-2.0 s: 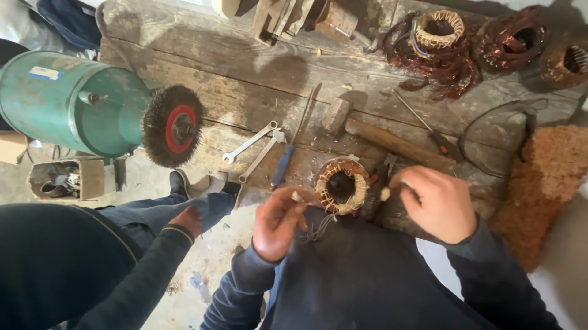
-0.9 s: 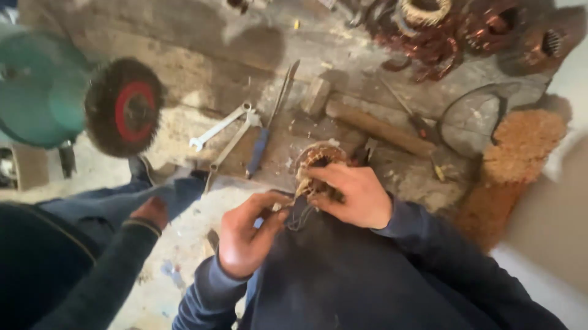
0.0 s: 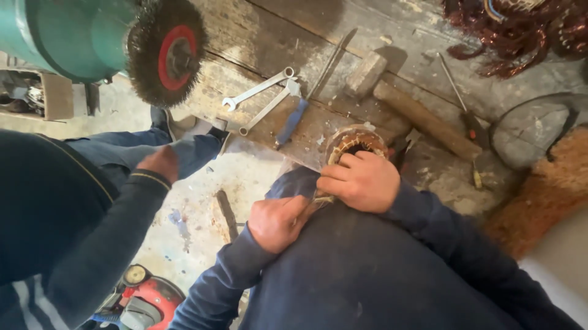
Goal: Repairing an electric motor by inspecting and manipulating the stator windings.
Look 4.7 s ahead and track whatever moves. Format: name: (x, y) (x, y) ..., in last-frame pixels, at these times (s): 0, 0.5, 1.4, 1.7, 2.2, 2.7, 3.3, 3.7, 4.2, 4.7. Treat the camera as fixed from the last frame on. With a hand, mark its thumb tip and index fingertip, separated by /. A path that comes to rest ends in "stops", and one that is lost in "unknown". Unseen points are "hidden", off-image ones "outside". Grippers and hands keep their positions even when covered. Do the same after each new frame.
grey lead wire with sleeved ends: (317, 198) (258, 228) (356, 223) (373, 225) (378, 209) (398, 187) (420, 196) (400, 217) (434, 182) (411, 199)
left hand: (314, 209)/(300, 214) (251, 241)/(254, 236) (351, 230)/(354, 220) (351, 215)/(368, 204) (379, 245)/(387, 223) (365, 223)/(383, 203) (389, 242)/(399, 228) (390, 223)/(392, 221) (386, 201)/(396, 191) (392, 207)/(404, 188)
right hand: (335, 190)/(321, 184) (328, 184)/(322, 178) (368, 226)/(370, 218) (392, 238)/(383, 233) (374, 231)/(383, 226) (403, 218)/(410, 218) (427, 253)/(453, 203) (405, 229)/(413, 218) (457, 191)/(478, 195) (414, 219)/(429, 213)

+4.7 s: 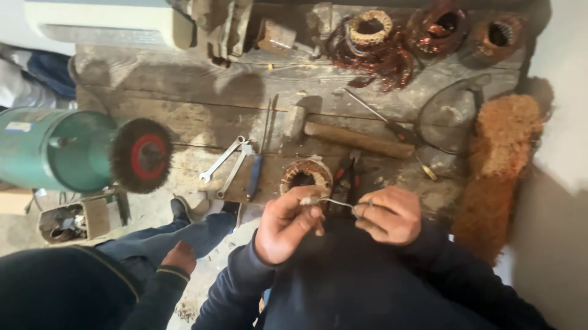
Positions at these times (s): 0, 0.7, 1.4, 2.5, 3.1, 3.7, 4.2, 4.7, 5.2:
grey lead wire with sleeved ends: (336, 202) (334, 206) (321, 224) (329, 254) (334, 247) (353, 232) (337, 217) (326, 182) (324, 183)
red and black handled pliers: (347, 178) (347, 178) (347, 178) (347, 178) (347, 178) (347, 178) (347, 178) (359, 189) (400, 200)
left hand: (315, 211)/(323, 194) (301, 215)/(292, 208) (319, 218)/(314, 208) (317, 266)/(317, 261) (321, 269)/(312, 256) (327, 263)/(323, 250) (301, 239)/(305, 231) (287, 221)/(307, 194) (298, 224)/(300, 211)
right hand: (354, 220)/(359, 209) (364, 206)/(376, 196) (332, 228)/(335, 221) (338, 255)/(339, 245) (353, 242)/(348, 232) (393, 219)/(392, 215) (374, 196)/(377, 178) (351, 211)/(359, 181) (400, 216)/(399, 191)

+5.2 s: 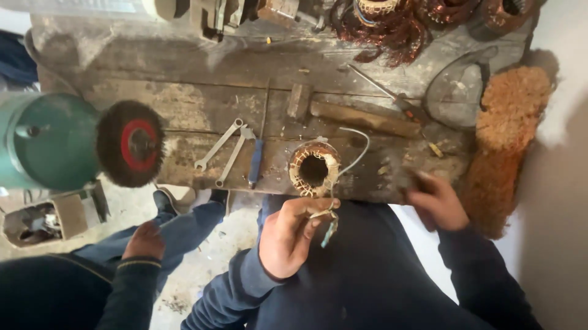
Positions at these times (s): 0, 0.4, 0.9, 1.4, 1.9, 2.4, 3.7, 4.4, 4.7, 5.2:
grey lead wire with sleeved ends: (344, 171) (370, 202) (373, 224) (386, 226) (396, 239) (400, 246) (396, 241) (389, 255) (388, 255) (300, 302)
red and black handled pliers: (408, 183) (384, 215) (374, 225) (376, 229) (374, 229) (373, 227) (371, 235) (376, 261) (373, 258) (404, 228)
left hand: (317, 217)/(320, 203) (345, 242)/(346, 239) (348, 246)/(351, 245) (357, 252)/(358, 243) (363, 252)/(369, 258) (360, 253)/(371, 261) (362, 265)/(364, 250) (364, 285)/(360, 286) (357, 285)/(351, 284) (305, 288)/(300, 288)
right hand: (409, 199)/(406, 174) (375, 224)/(365, 205) (362, 237)/(348, 202) (366, 231)/(362, 214) (361, 220)/(359, 203) (357, 208)/(358, 197) (360, 237)/(356, 211) (366, 263)/(355, 244) (365, 271)/(358, 253) (383, 237)/(398, 223)

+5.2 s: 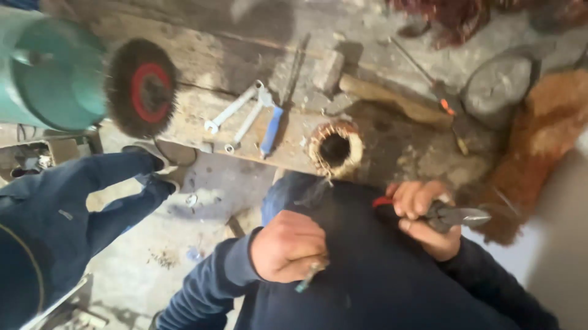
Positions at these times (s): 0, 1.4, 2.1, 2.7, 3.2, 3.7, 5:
grey lead wire with sleeved ends: (311, 273) (305, 155) (353, 197) hidden hidden (73, 240) hidden
red and black handled pliers: (436, 215) (400, 166) hidden hidden hidden hidden hidden
left hand: (318, 260)/(312, 259) (324, 174)/(337, 180) (346, 217)/(350, 206) (340, 217)/(348, 210) (176, 261)/(190, 258) (61, 247)/(59, 234) (10, 186)/(18, 186)
right hand: (402, 221)/(423, 209) (386, 172)/(403, 151) (367, 193)/(357, 186) (349, 191)/(343, 180) (260, 195)/(244, 178) (87, 234)/(79, 230) (108, 209)/(125, 201)

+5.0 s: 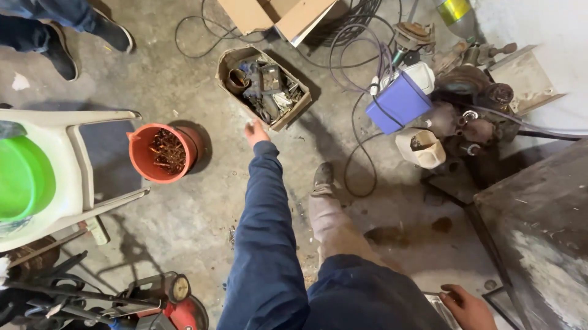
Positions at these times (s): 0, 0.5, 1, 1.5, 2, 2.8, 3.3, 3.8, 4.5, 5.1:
left hand: (256, 117)/(253, 118) (328, 188)/(327, 186) (357, 211)/(349, 204) (514, 304)/(516, 292) outside outside outside outside outside outside
right hand: (441, 293)/(444, 289) (431, 303)/(432, 297) (441, 326)/(442, 317) outside outside outside outside outside outside outside

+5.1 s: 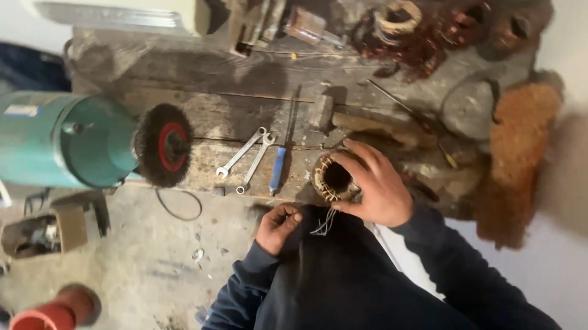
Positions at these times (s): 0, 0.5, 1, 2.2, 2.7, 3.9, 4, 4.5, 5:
copper-wound stator with cream lacing and grey leads: (336, 176) (336, 177) (297, 141) (232, 101) stops
red and black handled pliers: (420, 188) (420, 188) (420, 188) (396, 170) (406, 169) stops
left hand: (298, 218)/(298, 218) (291, 213)/(290, 213) (264, 220)/(265, 217) (321, 152)/(322, 150) (319, 158)/(320, 153) (329, 175)/(336, 177) (337, 177)/(335, 173) (335, 179)/(336, 170) (336, 180)/(336, 177)
right hand: (334, 207)/(336, 168) (326, 202)/(316, 153) (287, 174)/(268, 126) (386, 172)/(388, 160) (366, 133)/(367, 112) (348, 175)/(348, 171) (348, 174)/(349, 170) (346, 171)/(345, 171) (349, 173)/(349, 167)

